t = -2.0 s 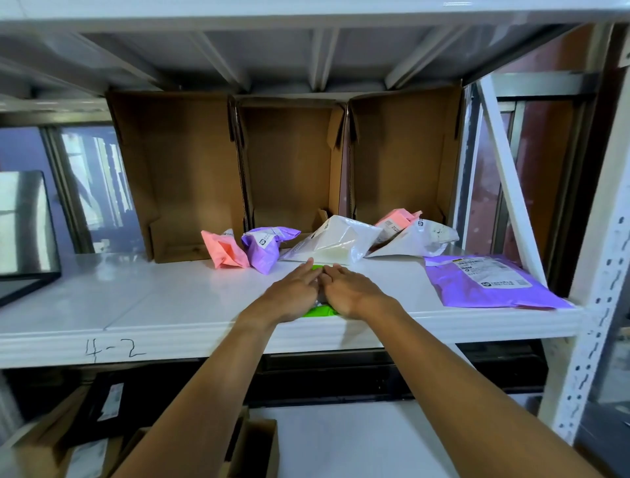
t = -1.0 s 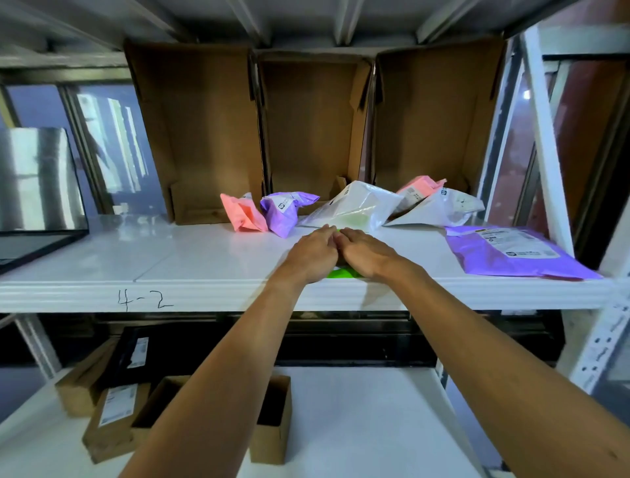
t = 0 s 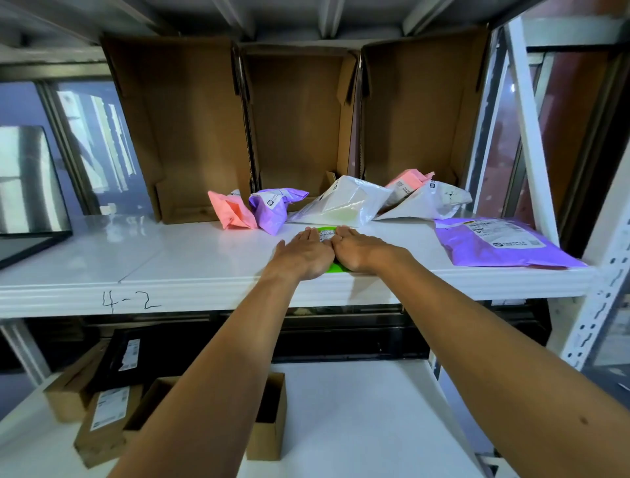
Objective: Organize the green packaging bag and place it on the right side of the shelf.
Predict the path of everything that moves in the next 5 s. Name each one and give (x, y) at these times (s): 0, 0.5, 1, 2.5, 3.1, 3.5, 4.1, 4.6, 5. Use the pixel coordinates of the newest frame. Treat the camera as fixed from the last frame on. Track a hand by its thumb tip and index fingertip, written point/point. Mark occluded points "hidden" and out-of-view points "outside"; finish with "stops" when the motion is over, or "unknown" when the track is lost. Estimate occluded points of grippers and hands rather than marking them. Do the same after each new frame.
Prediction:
green packaging bag: (333, 252) (329, 250) (330, 248) (335, 247) (334, 247) (335, 246) (349, 240) (420, 246) (484, 235)
left hand: (328, 243)/(318, 230) (314, 249)/(313, 234) (314, 244)/(312, 233) (295, 230)/(293, 237) (298, 235)/(305, 240) (311, 236)/(307, 246) (313, 227)/(311, 238) (323, 230)/(310, 257) (332, 247)/(314, 243)
right hand: (331, 243)/(331, 240) (338, 239)/(343, 231) (340, 240)/(341, 232) (366, 225)/(375, 230) (355, 227)/(364, 238) (348, 230)/(348, 233) (368, 239)/(365, 220) (448, 239)/(434, 238) (517, 233)/(502, 235)

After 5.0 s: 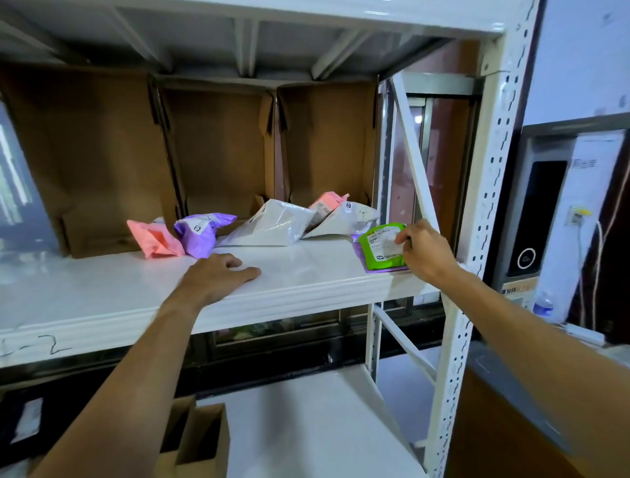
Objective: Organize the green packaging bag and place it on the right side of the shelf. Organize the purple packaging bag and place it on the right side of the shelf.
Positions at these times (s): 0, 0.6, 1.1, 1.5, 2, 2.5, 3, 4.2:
green packaging bag: (384, 245) (374, 248) (371, 250) (371, 249) (369, 249) (404, 241) (384, 248) (384, 248)
left hand: (259, 267)/(243, 265) (257, 265)/(243, 264) (259, 265)/(244, 264) (260, 266)/(244, 264) (258, 266)/(244, 263) (254, 267)/(242, 263) (197, 258)/(185, 238) (208, 244)/(195, 243)
right hand: (409, 242)/(399, 245) (374, 230)/(379, 226) (369, 240)/(372, 234) (369, 241)/(371, 230) (367, 247)/(370, 238) (354, 241)/(355, 228) (229, 258)/(243, 259) (242, 249)/(247, 255)

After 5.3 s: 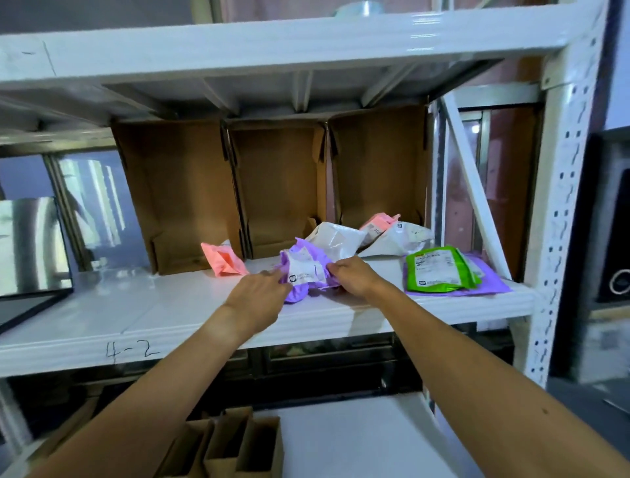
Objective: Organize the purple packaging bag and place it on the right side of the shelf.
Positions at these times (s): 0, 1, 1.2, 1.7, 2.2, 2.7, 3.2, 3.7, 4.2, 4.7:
small purple packaging bag: (306, 270) (337, 283) (337, 284) (330, 292) (318, 290) stops
left hand: (274, 289)/(284, 282) (332, 286)/(330, 271) (334, 285)/(333, 274) (320, 283)/(323, 274) (309, 271)/(310, 268) (309, 271)/(311, 274) (309, 272)/(311, 278) stops
right hand: (331, 266)/(332, 287) (356, 270)/(359, 277) (352, 262)/(354, 264) (316, 270)/(310, 283) (318, 282)/(316, 277) (316, 281)/(314, 275) (316, 280)/(314, 273) (316, 280)/(315, 274) (316, 273)/(329, 275) (323, 272)/(332, 281)

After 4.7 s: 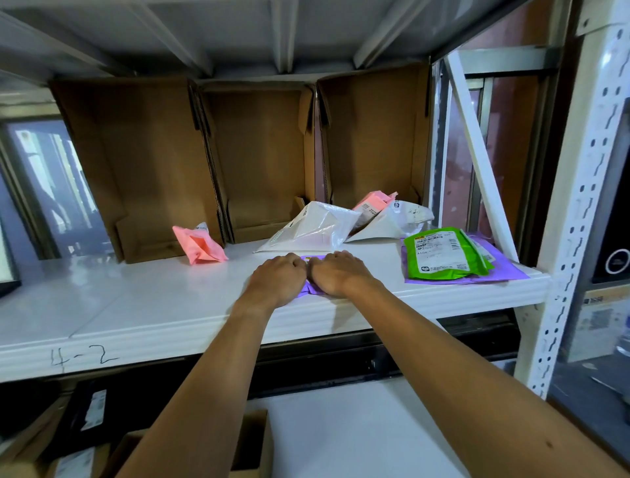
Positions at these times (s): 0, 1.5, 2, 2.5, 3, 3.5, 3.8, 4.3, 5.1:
small purple packaging bag: (308, 278) (321, 273) (307, 278) (307, 278) (307, 279) (306, 280) (305, 282) stops
left hand: (294, 263)/(295, 267) (294, 259)/(291, 257) (300, 256)/(306, 252) (298, 258)/(302, 258) (299, 257)/(302, 261) (286, 254)/(290, 263) (292, 259)/(296, 267) (297, 266)/(295, 270) (293, 261)/(296, 262)
right hand: (312, 258)/(323, 268) (346, 212)/(325, 242) (307, 259)/(303, 263) (306, 272)/(304, 263) (305, 273)/(302, 260) (292, 253)/(300, 279) (309, 266)/(306, 270) (304, 269)/(303, 272) (298, 254)/(307, 268)

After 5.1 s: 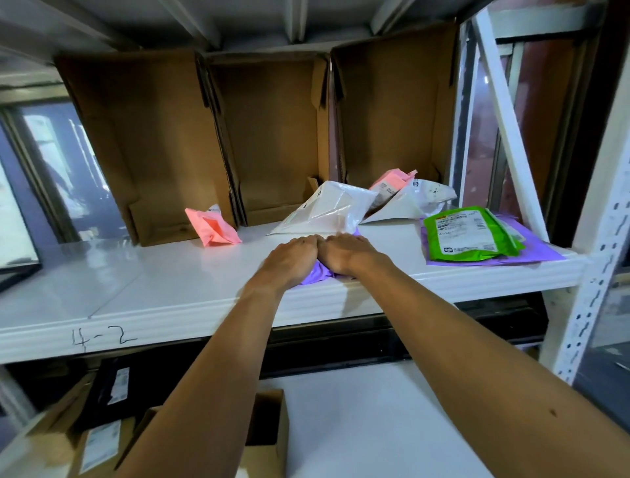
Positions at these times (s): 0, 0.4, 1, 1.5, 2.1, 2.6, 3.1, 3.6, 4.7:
small purple packaging bag: (318, 267) (318, 268) (319, 268) (320, 269) (319, 270) (319, 269) (319, 270) (327, 259) (337, 248)
left hand: (308, 243)/(311, 243) (306, 242)/(311, 243) (307, 248)/(305, 247) (308, 246)/(307, 248) (311, 243)/(308, 255) (308, 243)/(307, 251) (313, 246)/(311, 248) (303, 244)/(307, 249) (316, 238)/(294, 245)
right hand: (314, 235)/(322, 250) (317, 234)/(335, 238) (314, 233)/(322, 248) (312, 238)/(310, 245) (313, 237)/(312, 240) (314, 241)/(311, 242) (313, 239)/(310, 241) (337, 216)/(331, 223) (370, 233)/(372, 212)

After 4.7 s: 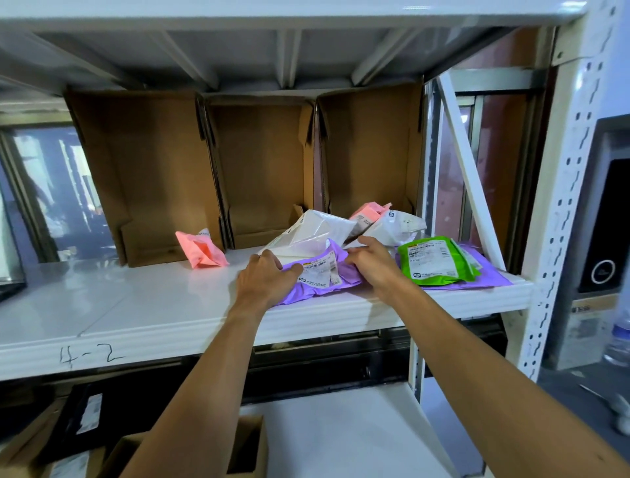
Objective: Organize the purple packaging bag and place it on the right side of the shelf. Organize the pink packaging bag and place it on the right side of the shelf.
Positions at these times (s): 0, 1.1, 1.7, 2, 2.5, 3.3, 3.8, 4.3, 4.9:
small purple packaging bag: (319, 272) (362, 249) (424, 250) (413, 245) (415, 255) (443, 256) stops
left hand: (300, 262)/(280, 269) (369, 261)/(346, 253) (439, 261)/(419, 244) (438, 268)/(424, 239) (438, 270)/(422, 245) (397, 278)/(383, 247) (293, 280)/(273, 249) (213, 281)/(203, 254) (205, 282)/(193, 261)
right hand: (348, 258)/(351, 240) (403, 237)/(389, 232) (494, 246)/(497, 227) (440, 245)/(436, 227) (429, 251)/(426, 242) (389, 252)/(401, 247) (295, 271)/(319, 261) (244, 274)/(261, 259) (224, 270)/(230, 251)

